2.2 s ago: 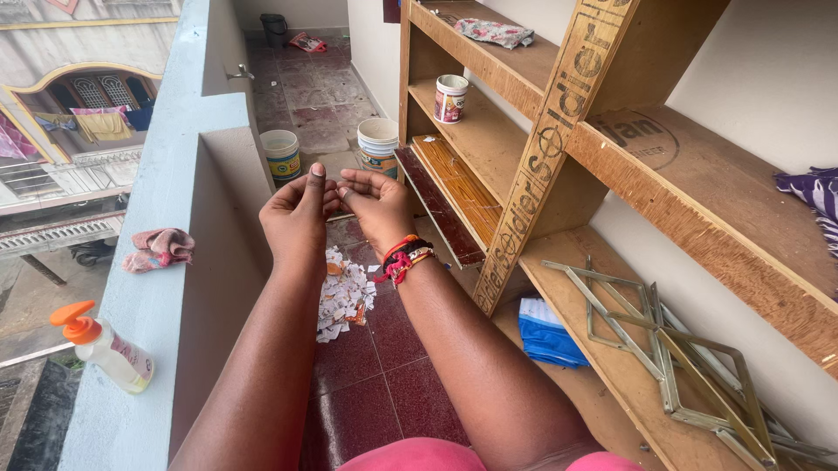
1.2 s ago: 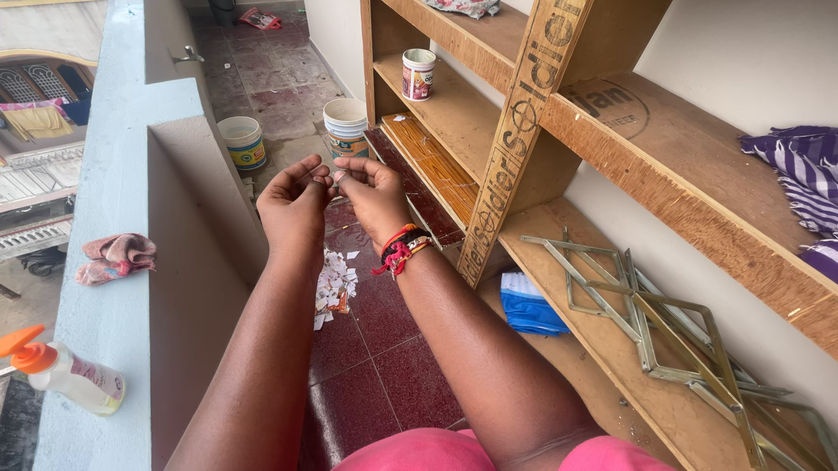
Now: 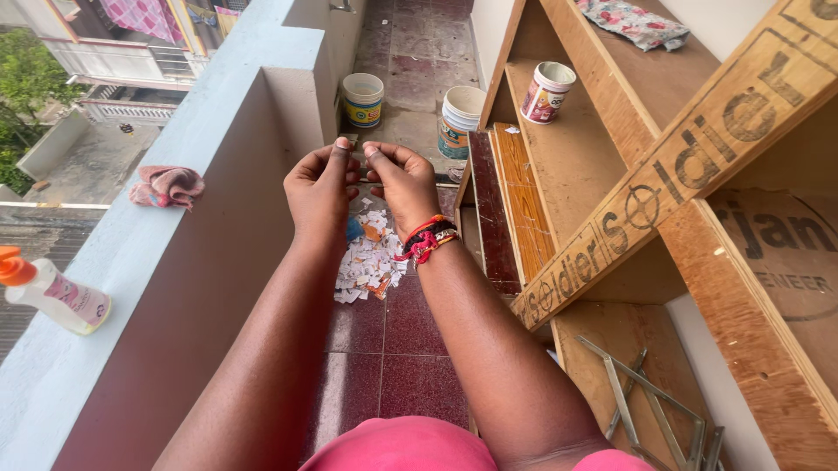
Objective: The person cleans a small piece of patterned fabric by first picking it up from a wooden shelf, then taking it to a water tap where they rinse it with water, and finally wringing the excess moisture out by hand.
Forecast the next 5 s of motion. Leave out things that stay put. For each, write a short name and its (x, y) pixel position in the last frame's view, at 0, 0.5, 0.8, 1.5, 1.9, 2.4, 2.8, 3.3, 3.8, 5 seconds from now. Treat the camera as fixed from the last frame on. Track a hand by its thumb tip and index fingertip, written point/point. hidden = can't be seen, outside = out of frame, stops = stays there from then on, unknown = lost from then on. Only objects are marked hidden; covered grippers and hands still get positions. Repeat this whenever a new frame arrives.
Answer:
left hand: (342, 143)/(350, 153) (252, 156)/(262, 159) (204, 168)/(216, 168) (170, 156)/(179, 158) (176, 153)/(186, 153) (212, 150)/(220, 150) (292, 131)/(299, 136) (380, 102)/(384, 110) (484, 96)/(487, 112) outside
right hand: (370, 151)/(366, 149) (270, 156)/(262, 159) (224, 164)/(219, 169) (183, 146)/(177, 154) (189, 142)/(187, 151) (224, 138)/(225, 146) (312, 122)/(313, 127) (400, 101)/(397, 105) (505, 102)/(500, 108) outside

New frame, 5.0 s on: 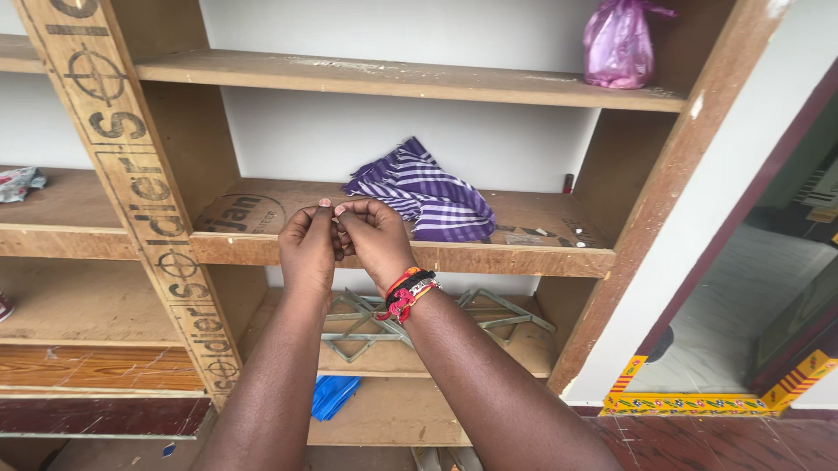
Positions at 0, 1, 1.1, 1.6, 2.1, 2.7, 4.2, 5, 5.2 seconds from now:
left hand: (324, 202)/(335, 219) (541, 85)/(545, 115) (543, 74)/(546, 104) (464, 46)/(468, 78) (270, 34)/(285, 69) outside outside outside outside
right hand: (339, 212)/(338, 212) (553, 99)/(547, 118) (558, 86)/(550, 108) (475, 57)/(473, 84) (283, 48)/(287, 65) outside outside outside outside

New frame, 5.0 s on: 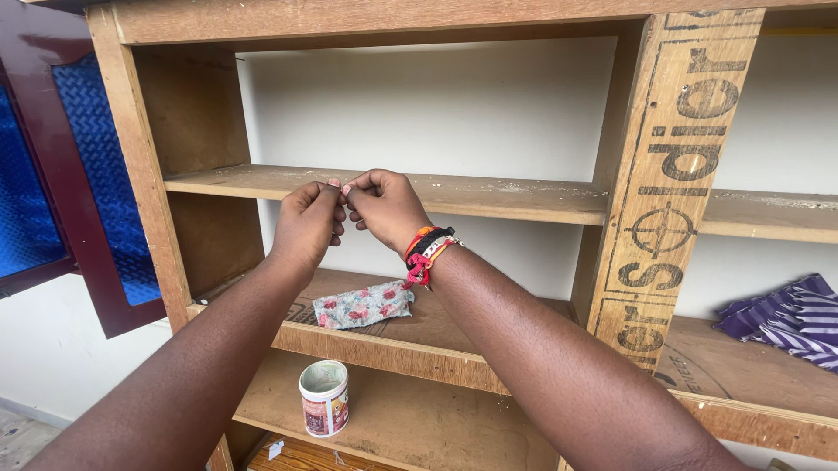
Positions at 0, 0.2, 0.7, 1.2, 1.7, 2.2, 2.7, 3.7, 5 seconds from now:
left hand: (336, 183)/(344, 206) (347, 184)/(352, 204) (379, 206)/(384, 224) (387, 275)/(390, 292) (394, 328)/(397, 343) (395, 351)/(396, 366) (355, 344)/(359, 365) (393, 303)/(397, 322) outside
right hand: (346, 188)/(346, 194) (356, 191)/(357, 195) (387, 212)/(384, 215) (393, 282)/(392, 284) (398, 330)/(399, 328) (401, 355)/(401, 360) (361, 350)/(365, 352) (399, 311)/(399, 314) outside

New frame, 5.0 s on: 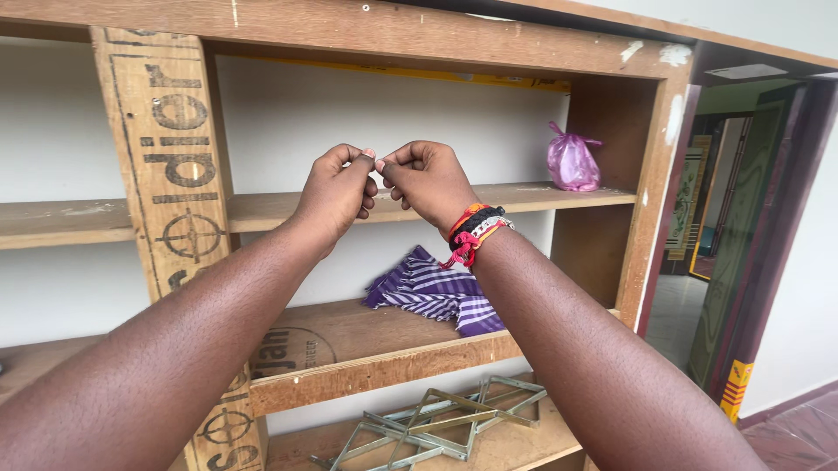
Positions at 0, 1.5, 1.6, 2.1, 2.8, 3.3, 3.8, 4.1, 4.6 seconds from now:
left hand: (370, 154)/(376, 173) (555, 244)/(558, 261) (565, 259)/(568, 276) (602, 327)/(608, 340) (588, 401)/(592, 418) (522, 430)/(525, 445) (418, 456)/outside (338, 464)/outside outside
right hand: (378, 163)/(385, 170) (562, 260)/(557, 262) (575, 278)/(570, 278) (615, 337)/(606, 340) (601, 414)/(595, 416) (533, 442)/(527, 444) (427, 466)/(422, 469) outside outside

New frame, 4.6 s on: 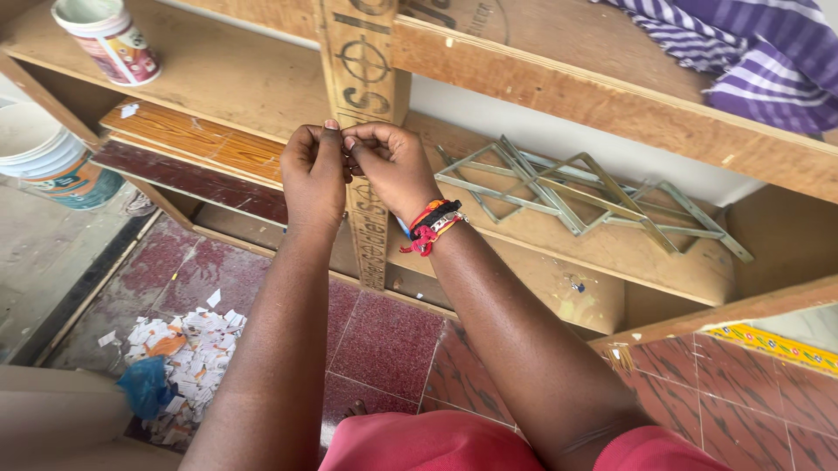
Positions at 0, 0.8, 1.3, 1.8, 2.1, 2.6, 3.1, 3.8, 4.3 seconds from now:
left hand: (329, 121)/(338, 145) (126, 101)/(141, 122) (34, 61)/(54, 84) outside outside outside outside outside outside
right hand: (349, 142)/(342, 140) (158, 119)/(153, 115) (72, 80)/(66, 78) outside outside outside outside outside outside

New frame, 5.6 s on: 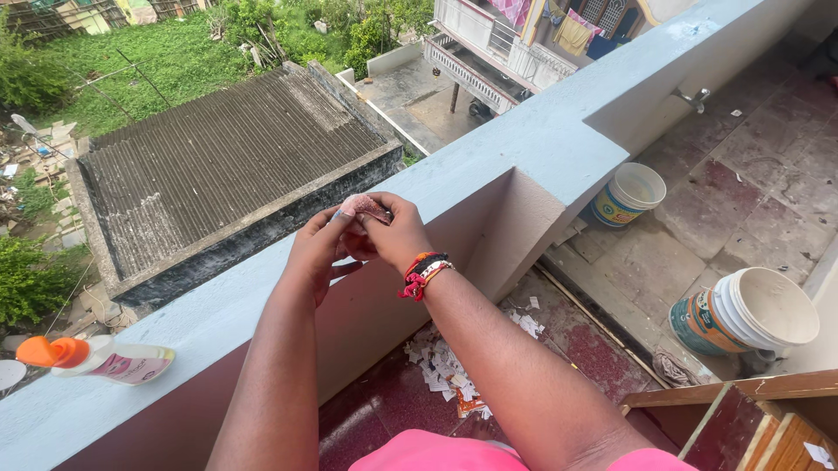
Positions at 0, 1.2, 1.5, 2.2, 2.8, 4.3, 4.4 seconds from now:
small pink patterned cloth: (363, 213) (594, 149) (626, 149) (706, 134) (732, 103) (729, 29) (720, 30)
left hand: (346, 213)/(348, 212) (576, 148)/(561, 145) (610, 157)/(599, 138) (696, 135)/(682, 125) (722, 100)/(711, 97) (714, 36)/(696, 36) (706, 36)/(689, 36)
right hand: (362, 216)/(358, 206) (569, 162)/(575, 147) (603, 164)/(616, 150) (697, 145)/(689, 134) (724, 115)/(720, 110) (718, 48)/(712, 36) (708, 50)/(703, 38)

